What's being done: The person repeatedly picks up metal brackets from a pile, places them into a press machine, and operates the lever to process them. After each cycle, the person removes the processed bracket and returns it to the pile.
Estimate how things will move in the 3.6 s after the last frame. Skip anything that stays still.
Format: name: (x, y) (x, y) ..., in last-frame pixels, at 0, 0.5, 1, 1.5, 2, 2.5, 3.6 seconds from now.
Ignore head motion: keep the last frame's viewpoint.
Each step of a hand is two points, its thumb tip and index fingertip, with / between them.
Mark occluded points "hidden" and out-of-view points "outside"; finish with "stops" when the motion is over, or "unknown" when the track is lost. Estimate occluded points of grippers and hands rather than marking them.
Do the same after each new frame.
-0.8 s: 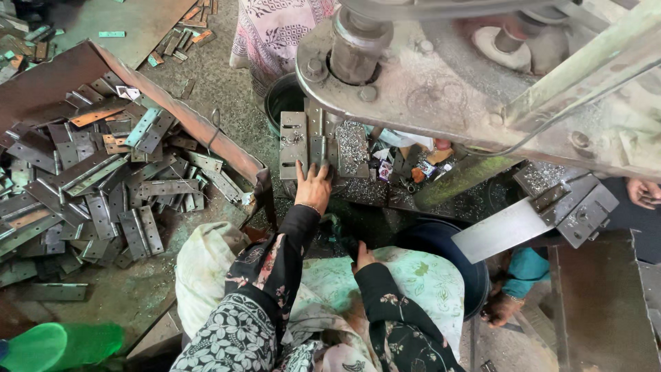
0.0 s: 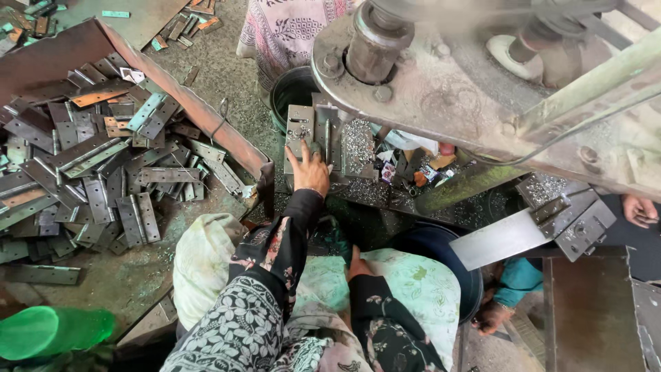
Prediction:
steel hinge bracket: (326, 142) (331, 136) (330, 131) (330, 123) (326, 135) (328, 166) (326, 163)
left hand: (331, 166)/(316, 170) (326, 160)/(323, 158) (324, 154)/(321, 149) (326, 136)/(322, 133) (324, 160)/(314, 158) (317, 191)/(318, 177) (324, 195)/(318, 177)
right hand: (345, 263)/(357, 238) (352, 260)/(363, 236) (348, 264)/(359, 240) (347, 266)/(358, 243) (350, 261)/(360, 238) (345, 256)/(357, 234) (336, 202)/(331, 176)

